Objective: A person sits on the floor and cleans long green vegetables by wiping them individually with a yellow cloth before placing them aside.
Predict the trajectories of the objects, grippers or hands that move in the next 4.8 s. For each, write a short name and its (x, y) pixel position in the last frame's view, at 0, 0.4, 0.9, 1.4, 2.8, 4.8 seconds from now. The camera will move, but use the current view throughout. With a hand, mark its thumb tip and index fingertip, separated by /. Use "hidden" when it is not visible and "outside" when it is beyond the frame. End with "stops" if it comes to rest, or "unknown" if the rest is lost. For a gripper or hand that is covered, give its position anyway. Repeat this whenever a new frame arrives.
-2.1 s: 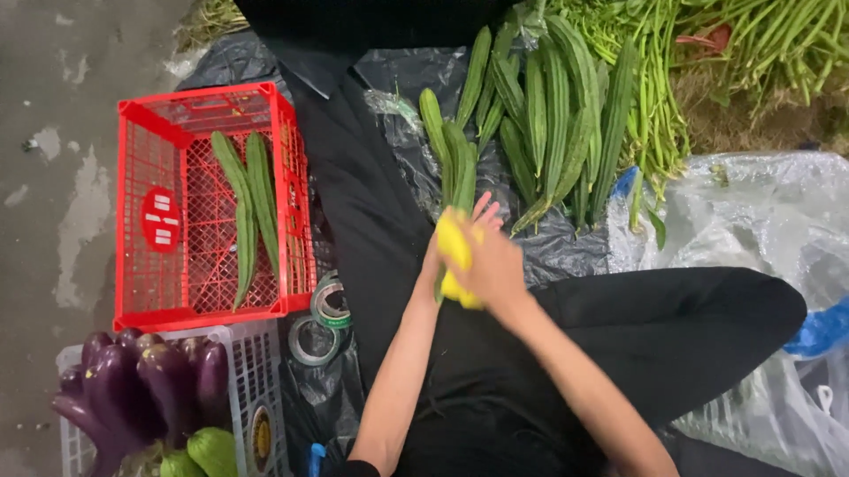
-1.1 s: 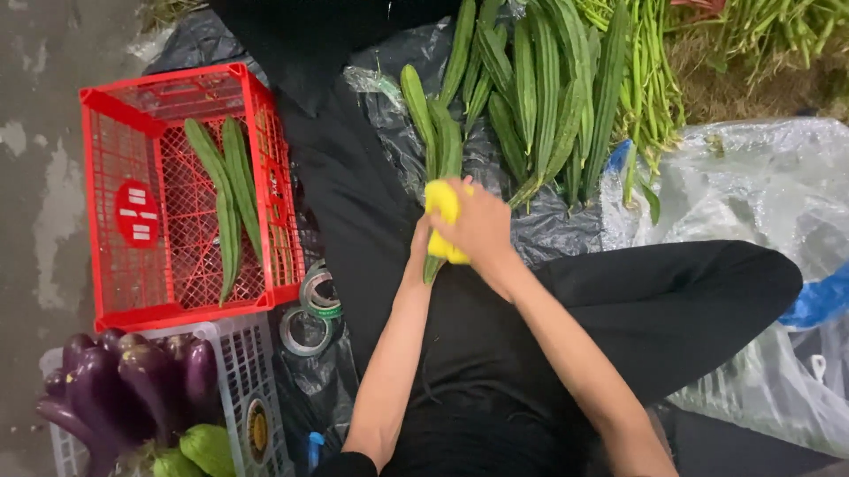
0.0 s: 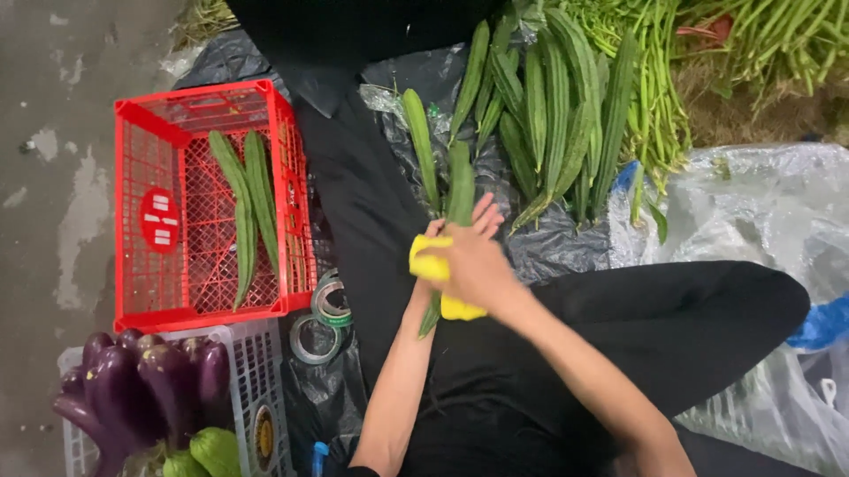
yellow cloth: (440, 273) (443, 257) (427, 317) (467, 210) (490, 182) (461, 199)
long green ridge gourd: (452, 228) (452, 234) (455, 229) (457, 228) (460, 235) (435, 246)
left hand: (440, 217)/(482, 198) (418, 249)/(472, 211) (447, 198)/(473, 185) (450, 205)/(470, 197) (453, 204)/(466, 209) (429, 211)/(447, 216)
right hand: (432, 254)/(438, 230) (422, 247)/(441, 237) (402, 325)/(416, 321) (450, 188)/(470, 195) (470, 173)/(477, 169) (447, 207)/(450, 183)

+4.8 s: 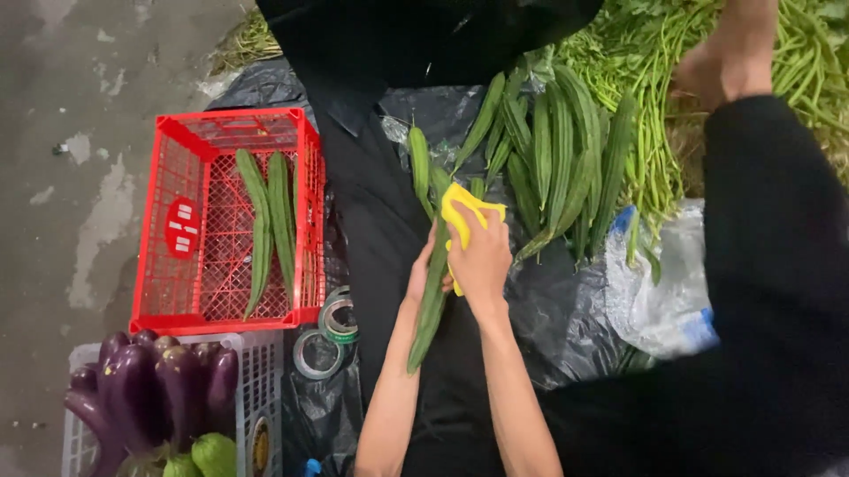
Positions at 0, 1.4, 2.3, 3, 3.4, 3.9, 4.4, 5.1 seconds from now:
yellow cloth: (464, 223) (471, 178) (519, 172) (532, 169) (534, 176) (561, 185) (558, 188) (482, 268)
long green ridge gourd: (438, 265) (442, 216) (466, 201) (473, 214) (472, 227) (493, 235) (493, 234) (454, 269)
left hand: (434, 232)/(450, 237) (425, 172)/(454, 183) (452, 172)/(458, 143) (453, 180)/(447, 149) (452, 171)/(414, 155) (469, 196)/(455, 161) (475, 194)/(468, 158) (444, 236)/(463, 243)
right hand: (451, 229)/(455, 208) (464, 162)/(466, 141) (519, 154)/(543, 130) (536, 150)/(561, 124) (539, 156)/(563, 129) (562, 175)/(592, 143) (558, 176)/(591, 150) (471, 248)/(486, 239)

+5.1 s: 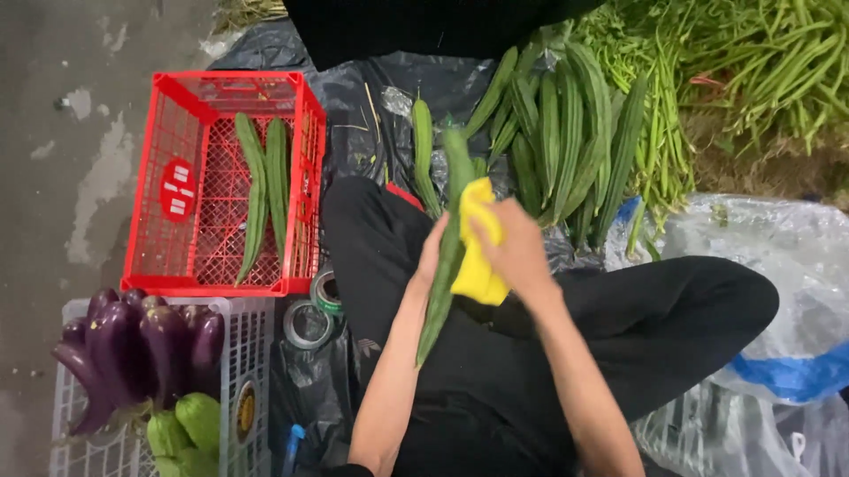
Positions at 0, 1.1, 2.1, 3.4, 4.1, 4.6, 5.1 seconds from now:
yellow cloth: (479, 244) (460, 257) (431, 320) (455, 220) (484, 148) (456, 183) (449, 256)
long green ridge gourd: (452, 245) (461, 214) (444, 217) (441, 234) (466, 240) (450, 250) (439, 239)
left hand: (444, 210)/(463, 219) (470, 213)/(459, 186) (426, 181)/(452, 221) (433, 189)/(459, 190) (461, 200)/(484, 231) (433, 199)/(467, 218) (420, 202)/(448, 220)
right hand: (468, 222)/(485, 214) (440, 240)/(450, 225) (413, 309)/(426, 291) (451, 238)/(446, 203) (475, 132)/(468, 110) (442, 177)/(441, 157) (434, 273)/(436, 249)

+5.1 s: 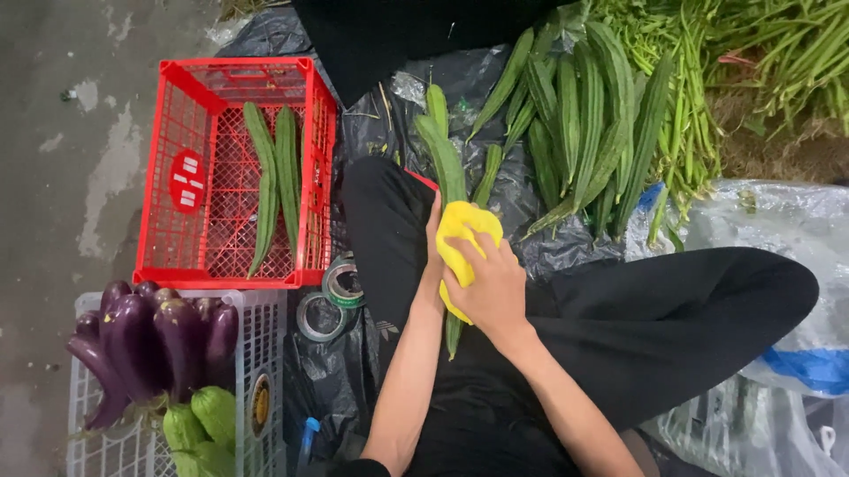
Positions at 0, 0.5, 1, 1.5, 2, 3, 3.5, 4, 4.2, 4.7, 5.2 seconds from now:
yellow cloth: (463, 249) (453, 294) (496, 162) (471, 235) (499, 176) (456, 268) (469, 268) (483, 242) (458, 272) (483, 220) (461, 330)
long green ridge gourd: (452, 232) (448, 230) (480, 234) (465, 251) (482, 244) (455, 230) (462, 210) (466, 221) (450, 214) (464, 222) (459, 228)
left hand: (432, 194)/(461, 212) (427, 195)/(460, 214) (467, 202)/(493, 227) (458, 203)/(478, 224) (474, 207)/(489, 219) (452, 214)/(446, 221) (446, 195)/(470, 208) (458, 215)/(458, 200) (440, 189)/(466, 174) (451, 197)/(454, 176) (446, 197)/(451, 177)
right hand: (447, 266)/(449, 242) (446, 307)/(443, 274) (486, 131)/(488, 117) (464, 231)/(472, 206) (483, 166)/(491, 142) (444, 269)/(451, 246) (460, 271)/(464, 248) (471, 230)/(480, 210) (446, 262)/(451, 238) (468, 211)/(472, 189) (447, 323)/(446, 298)

